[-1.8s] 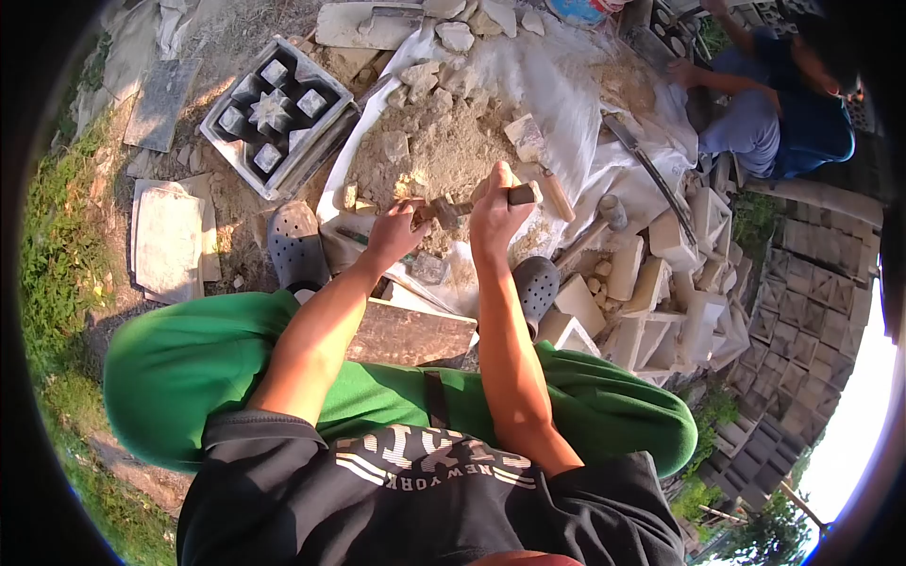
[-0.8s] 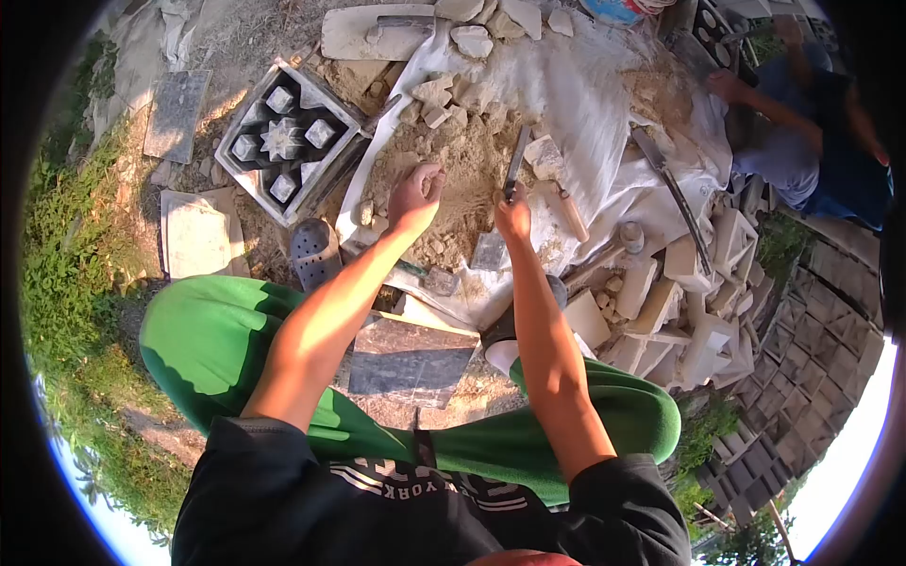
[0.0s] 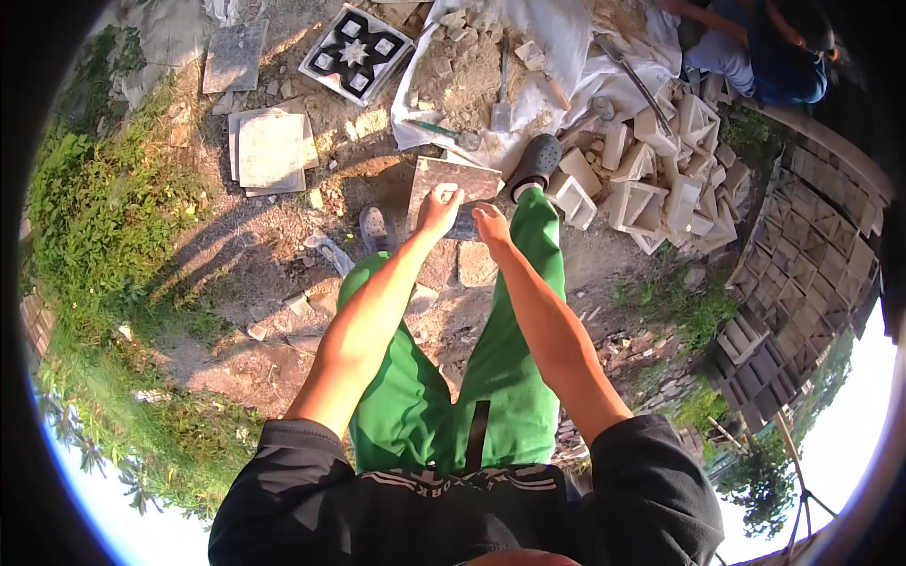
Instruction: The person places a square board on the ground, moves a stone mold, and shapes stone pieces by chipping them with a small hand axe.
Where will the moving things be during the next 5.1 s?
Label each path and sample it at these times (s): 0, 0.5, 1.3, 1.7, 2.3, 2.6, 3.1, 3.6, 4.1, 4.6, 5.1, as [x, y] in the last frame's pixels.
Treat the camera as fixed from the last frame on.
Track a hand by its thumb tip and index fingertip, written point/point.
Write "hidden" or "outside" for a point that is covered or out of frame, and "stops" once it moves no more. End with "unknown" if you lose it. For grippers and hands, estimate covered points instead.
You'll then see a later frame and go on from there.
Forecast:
dark square board: [453, 198] [453, 198] [460, 194] [464, 195] [468, 201] [465, 203] [427, 237] [248, 226] [198, 86] [234, 19] outside
left hand: [460, 190]/[455, 190] [421, 209]/[397, 198] [424, 146]/[433, 154] [432, 168]/[428, 175] [436, 175]/[441, 177] [431, 180]/[439, 184] [379, 230]/[405, 227] [175, 243]/[216, 218] [140, 84]/[175, 75] outside/[218, 5] unknown
right hand: [472, 213]/[475, 206] [487, 216]/[494, 217] [520, 192]/[498, 189] [517, 188]/[514, 189] [520, 188]/[508, 184] [510, 187]/[495, 184] [467, 201]/[463, 199] [260, 168]/[277, 155] [238, 25]/[247, 24] outside outside

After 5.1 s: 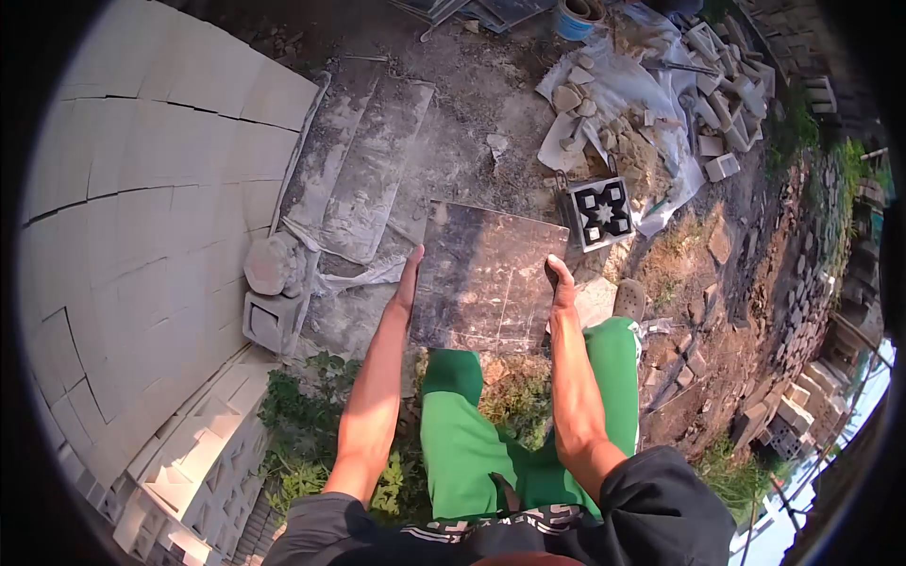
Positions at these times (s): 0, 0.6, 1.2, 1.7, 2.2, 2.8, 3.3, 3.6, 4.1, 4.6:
dark square board: [487, 277] [476, 165] [468, 94] [493, 115] [494, 134] [501, 140] [500, 150] [501, 148] [502, 151] [506, 158]
left hand: [418, 245]/[451, 254] [444, 88]/[455, 117] [499, 35]/[488, 68] [532, 74]/[515, 94] [517, 97]/[501, 110] [526, 113]/[509, 115] [508, 118]/[492, 126] [513, 118]/[505, 104] [520, 148]/[529, 146] [518, 151]/[524, 153]
right hand: [549, 258]/[544, 254] [544, 183]/[534, 178] [501, 139]/[493, 138] [511, 154]/[501, 154] [524, 162]/[516, 163] [526, 161]/[517, 166] [533, 160]/[526, 167] [529, 161]/[525, 173] [521, 161]/[534, 156] [520, 166]/[531, 171]

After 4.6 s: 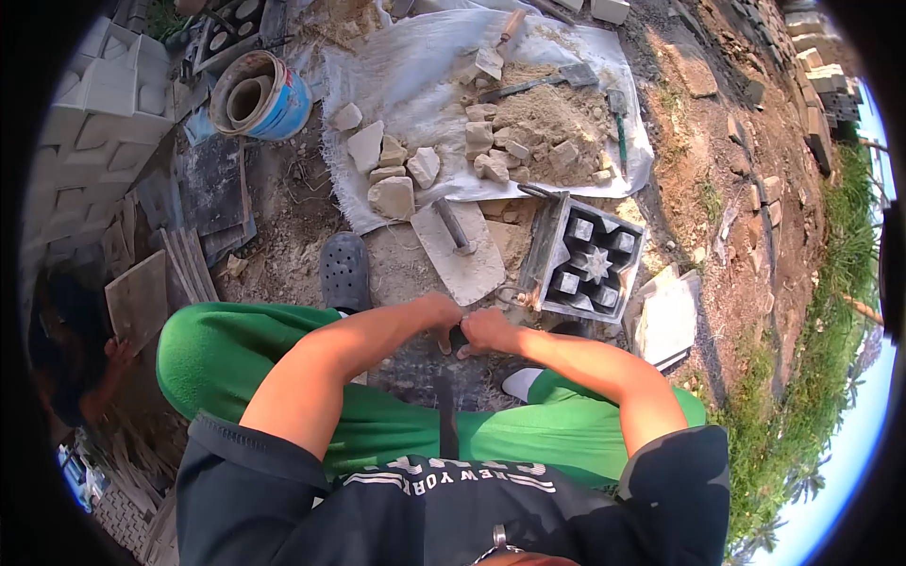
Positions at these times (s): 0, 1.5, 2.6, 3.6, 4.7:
flat plastering float with handle: [459, 246] [459, 246] [459, 246] [465, 254] [412, 98]
left hand: [443, 354]/[447, 328] [572, 260]/[540, 238] [558, 233]/[523, 233] [457, 262]/[455, 233] [407, 99]/[404, 92]
right hand: [465, 359]/[478, 336] [632, 269]/[618, 276] [609, 298]/[602, 290] [587, 314]/[591, 295] [563, 320]/[565, 304]

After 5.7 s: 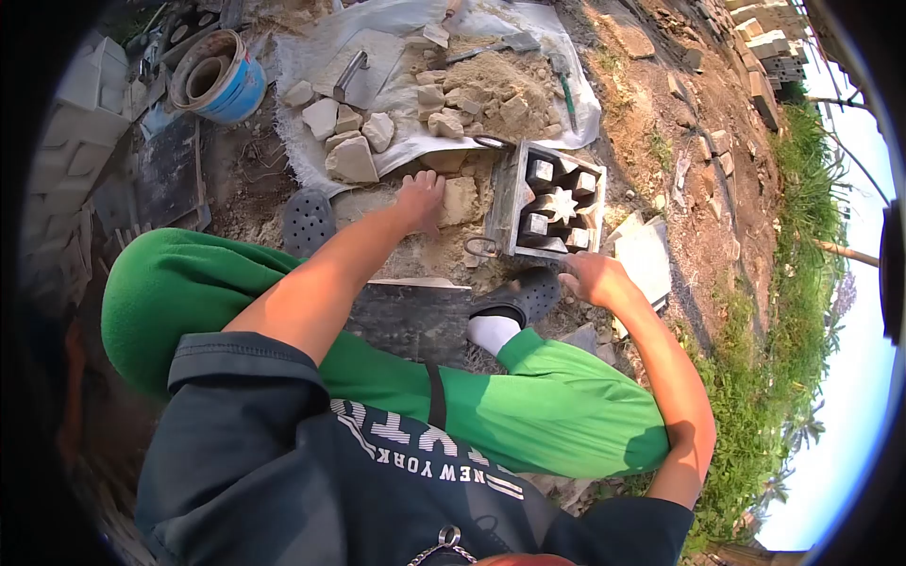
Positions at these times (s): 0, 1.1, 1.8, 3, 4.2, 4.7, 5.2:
small hand axe with wooden handle: [495, 48] [495, 48] [495, 48] [495, 48] [484, 46] [482, 43] [522, 45]
flat tan stone slab: [444, 202] [294, 146] stops
left hand: [433, 235]/[440, 179] [297, 183]/[272, 143] [402, 95]/[399, 82] [373, 80]/[369, 78] [421, 76]/[415, 72] [443, 99]/[428, 81] [432, 81]/[410, 79]
right hand: [564, 277]/[570, 261] [475, 218]/[479, 205] [511, 199]/[517, 188] [526, 148]/[530, 136] [489, 55]/[486, 53] [468, 53]/[461, 47] [511, 37]/[511, 29]

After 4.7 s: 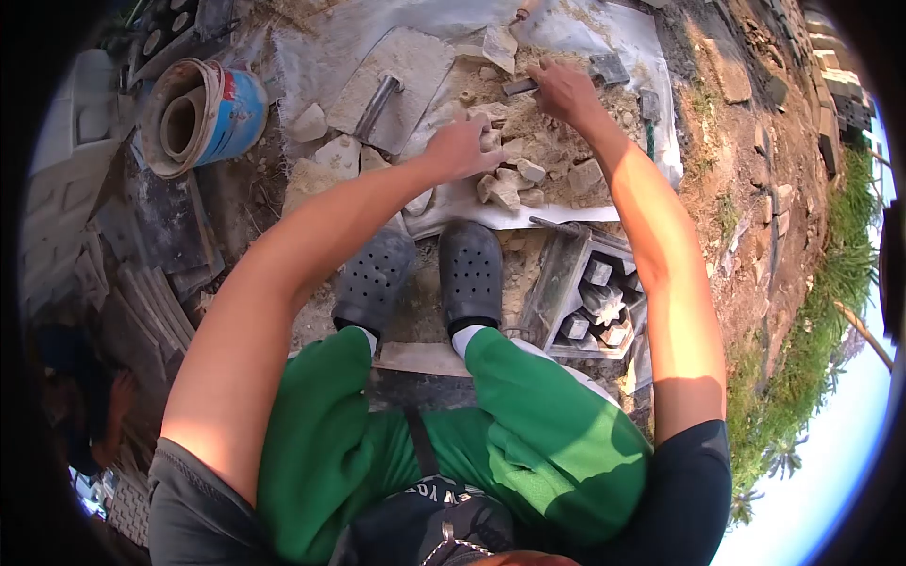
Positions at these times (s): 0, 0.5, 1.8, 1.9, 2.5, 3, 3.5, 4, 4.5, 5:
small hand axe with wooden handle: [563, 78] [626, 120] [665, 152] [666, 153] [673, 153] [668, 148] [672, 149] [684, 151] [735, 172] [671, 228]
pale blocky stone chunk: [484, 144] [471, 125] [432, 49] stops
angular tan stone chunk: [498, 191] [498, 191] [498, 191] [498, 191] [496, 168] [437, 94] stops
small rough stone chunk: hidden hidden hidden [493, 117] [493, 117] [496, 121] [471, 79] [460, 85] stops
squarish beige stone chunk: [583, 175] [583, 175] [583, 175] [583, 175] [583, 175] [583, 175] [583, 175] [583, 175] [593, 177] [474, 156]
left hand: [501, 161]/[482, 123] [488, 132]/[458, 115] [523, 103]/[521, 79] [522, 169]/[522, 141] [493, 195]/[495, 149] [504, 152]/[514, 127] [492, 94]/[504, 80] [561, 181]/[579, 166] [588, 193]/[600, 181] [484, 170]/[499, 141]
right hand: [542, 89]/[534, 76] [611, 100]/[612, 84] [663, 137]/[663, 129] [674, 131]/[660, 131] [715, 134]/[685, 153] [715, 123]/[684, 146] [708, 118]/[677, 139] [716, 127]/[683, 145] [802, 181]/[756, 167] [772, 195]/[724, 216]

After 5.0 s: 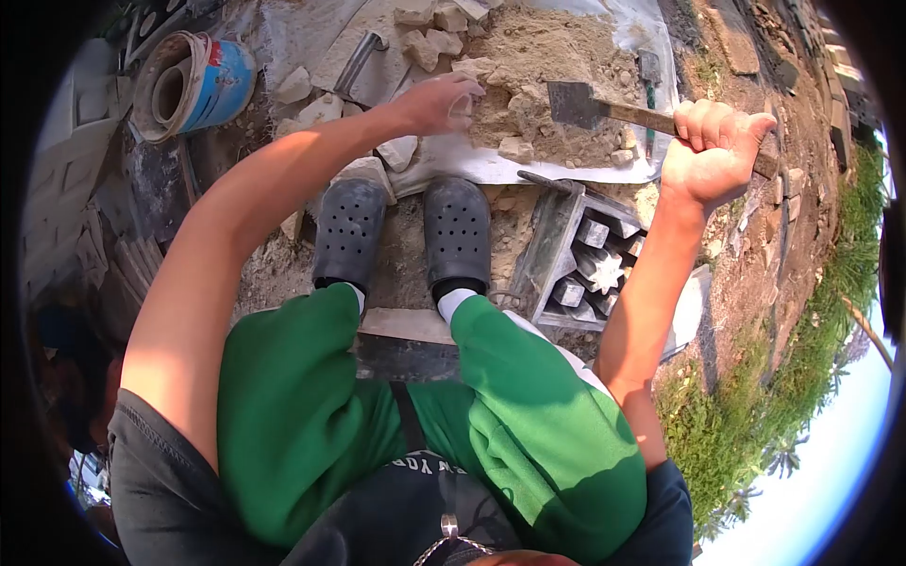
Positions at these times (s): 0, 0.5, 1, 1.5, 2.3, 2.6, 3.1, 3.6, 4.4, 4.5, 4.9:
small hand axe with wooden handle: [648, 120] [681, 129] [683, 147] [678, 147] [608, 125] [576, 109] [557, 113] [544, 106] [518, 105] [503, 110] [517, 95]
small pale stone piece: [515, 149] [515, 149] hidden hidden [456, 106] [459, 105] [466, 104] [456, 102] [432, 130] [442, 128] [446, 130]
left hand: [467, 121]/[482, 92] [530, 125]/[509, 100] [549, 132]/[530, 98] [530, 126]/[540, 94] [463, 124]/[460, 88] [465, 139]/[472, 117] [469, 111]/[473, 105] [456, 126]/[456, 88] [437, 119]/[446, 102] [442, 141]/[452, 121] [454, 133]/[452, 114]
right hand: [778, 123]/[726, 149] [809, 161]/[753, 174] [799, 171]/[750, 184] [791, 168]/[740, 185] [733, 106]/[677, 150] [717, 72]/[655, 131] [645, 69]/[614, 122] [620, 52]/[593, 107] [568, 52]/[551, 112] [538, 56]/[528, 110] [555, 41]/[558, 86]

